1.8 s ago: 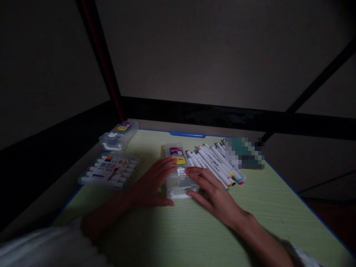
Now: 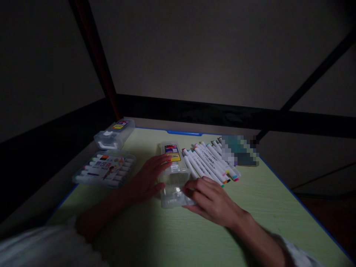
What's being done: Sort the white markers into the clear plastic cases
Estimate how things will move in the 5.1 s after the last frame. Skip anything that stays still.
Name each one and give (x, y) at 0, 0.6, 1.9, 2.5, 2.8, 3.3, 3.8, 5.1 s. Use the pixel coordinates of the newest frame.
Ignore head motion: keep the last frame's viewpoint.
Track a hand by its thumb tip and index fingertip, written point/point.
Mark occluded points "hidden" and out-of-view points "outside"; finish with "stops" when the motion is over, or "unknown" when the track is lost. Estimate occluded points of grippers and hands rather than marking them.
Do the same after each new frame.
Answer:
clear plastic case with hinged lid: (173, 172) (173, 175) (170, 176) (170, 174) (170, 173) (171, 165) (166, 156) (162, 149)
left hand: (166, 186)/(174, 164) (165, 180)/(171, 163) (163, 174)/(166, 153) (175, 218)/(169, 218) (173, 218)/(166, 218) (171, 201)/(166, 205) (165, 182)/(162, 187) (159, 174)/(158, 175)
right hand: (185, 206)/(185, 197) (187, 218)/(187, 210) (175, 220)/(185, 220) (175, 218)/(186, 220) (177, 217)/(185, 217) (180, 204)/(185, 208) (181, 204)/(182, 205) (181, 202)/(183, 206)

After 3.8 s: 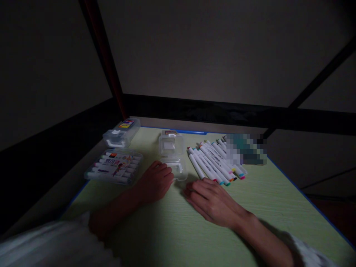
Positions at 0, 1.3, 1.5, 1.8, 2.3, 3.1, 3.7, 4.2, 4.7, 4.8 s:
clear plastic case with hinged lid: (172, 153) (168, 147) stops
pile of white markers: (216, 160) (216, 160) (216, 160) (216, 160) (216, 160) (211, 159) (206, 160) stops
left hand: (172, 179)/(169, 183) (166, 170)/(164, 172) (166, 170)/(164, 172) (166, 170)/(169, 166) (186, 188)/(192, 180) (213, 198)/(218, 183) (189, 187)/(207, 171) (192, 185)/(205, 170) (208, 196)/(217, 175) (207, 198)/(217, 176)
right hand: (188, 198)/(189, 200) (188, 197)/(190, 201) (189, 198)/(190, 201) (192, 189)/(193, 191) (232, 157)/(226, 149) (222, 160)/(220, 150) (217, 162)/(215, 151) (225, 156)/(224, 148) (231, 157)/(228, 156) (230, 157)/(228, 157)

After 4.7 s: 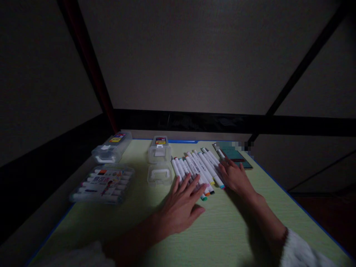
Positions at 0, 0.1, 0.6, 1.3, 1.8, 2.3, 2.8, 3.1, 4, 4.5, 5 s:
white marker with red ends: (180, 168) (180, 168) (180, 168) (180, 168) (180, 168) (180, 168) (180, 168) (180, 168) (180, 168) (180, 168) (177, 176)
left hand: (201, 209)/(208, 186) (201, 210)/(209, 187) (201, 208)/(206, 187) (199, 204)/(202, 184) (196, 199)/(201, 185) (196, 199)/(201, 184) (168, 185)/(175, 180) (160, 185)/(162, 182) (160, 188)/(161, 187) (162, 189)/(164, 187) (163, 188)/(165, 186)
right hand: (221, 165)/(219, 164) (220, 165)/(219, 166) (221, 163)/(219, 166) (199, 181)/(193, 168) (198, 179)/(195, 166) (198, 178)/(195, 166) (199, 177)/(194, 166) (198, 178)/(194, 166) (188, 188)/(190, 185) (177, 195)/(184, 190) (177, 191)/(184, 192)

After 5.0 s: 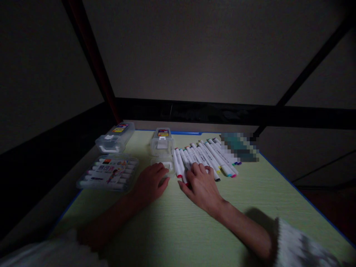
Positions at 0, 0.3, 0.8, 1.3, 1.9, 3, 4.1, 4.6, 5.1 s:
white marker with red ends: (182, 165) (182, 165) (185, 163) (186, 162) (187, 164) (187, 172) (184, 170) (181, 167) (176, 161)
left hand: (167, 177)/(169, 175) (167, 177)/(169, 175) (166, 178)/(167, 174) (178, 188)/(186, 175) (183, 190)/(188, 180) (185, 192)/(189, 190) (178, 185)/(185, 186) (177, 181)/(183, 181) (173, 179)/(181, 174)
right hand: (181, 180)/(188, 181) (184, 178)/(189, 179) (189, 173)/(193, 175) (192, 173)/(195, 176) (191, 177)/(191, 177) (195, 187)/(192, 186) (193, 188)/(189, 182) (190, 183)/(186, 178) (186, 185)/(181, 169)

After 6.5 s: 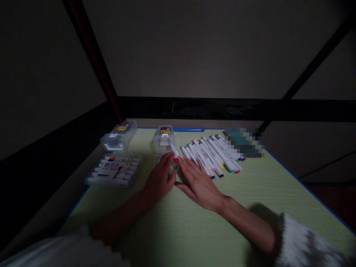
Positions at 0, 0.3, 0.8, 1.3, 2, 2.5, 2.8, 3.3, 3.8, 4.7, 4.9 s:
left hand: (173, 171)/(179, 155) (173, 171)/(177, 155) (174, 170)/(174, 152) (175, 170)/(174, 150) (175, 169)/(174, 151) (174, 169)/(177, 163) (174, 169)/(178, 164) (174, 169)/(176, 167) (173, 171)/(176, 171) stops
right hand: (178, 185)/(176, 159) (178, 185)/(176, 159) (177, 186)/(174, 161) (178, 186)/(174, 162) (178, 186)/(174, 163) (178, 186)/(174, 164) (178, 186)/(175, 164) (179, 186)/(174, 167) (200, 169)/(193, 165) (215, 171)/(205, 173) (216, 173)/(202, 173)

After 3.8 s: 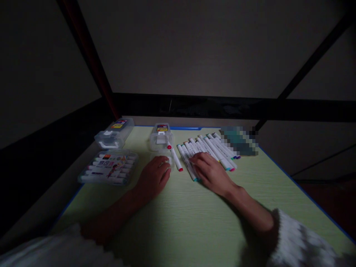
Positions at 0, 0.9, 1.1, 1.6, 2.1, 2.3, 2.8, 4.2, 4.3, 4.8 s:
white marker with orange ends: (194, 156) (194, 156) (194, 156) (194, 156) (193, 163) (193, 163) (194, 165) (194, 163) stops
left hand: (168, 169)/(171, 169) (168, 170)/(171, 172) (167, 170)/(170, 172) (168, 170)/(171, 172) (168, 170)/(171, 172) (168, 170)/(171, 172) (168, 170)/(172, 171) (172, 177)/(178, 174) stops
right hand: (195, 167)/(188, 163) (210, 169)/(200, 171) (211, 172)/(198, 171) (204, 179)/(193, 171) (202, 175)/(191, 175) (200, 176)/(193, 177) (199, 177)/(195, 180) (200, 174)/(192, 176) (200, 174)/(192, 176) (199, 171)/(191, 170)

